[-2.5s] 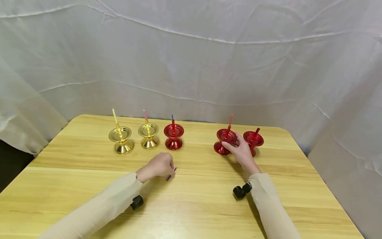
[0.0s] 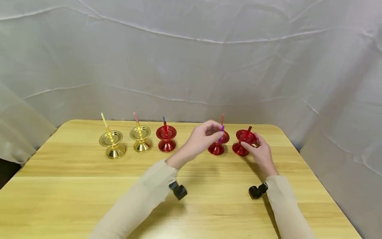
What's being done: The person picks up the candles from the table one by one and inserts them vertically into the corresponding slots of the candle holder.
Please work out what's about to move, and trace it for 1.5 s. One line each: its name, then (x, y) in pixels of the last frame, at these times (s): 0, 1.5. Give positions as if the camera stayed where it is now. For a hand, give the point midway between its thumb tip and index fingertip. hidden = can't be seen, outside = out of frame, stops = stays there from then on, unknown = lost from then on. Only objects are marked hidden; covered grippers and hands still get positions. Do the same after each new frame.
purple candle: (221, 135) (251, 120)
left hand: (225, 131) (253, 120)

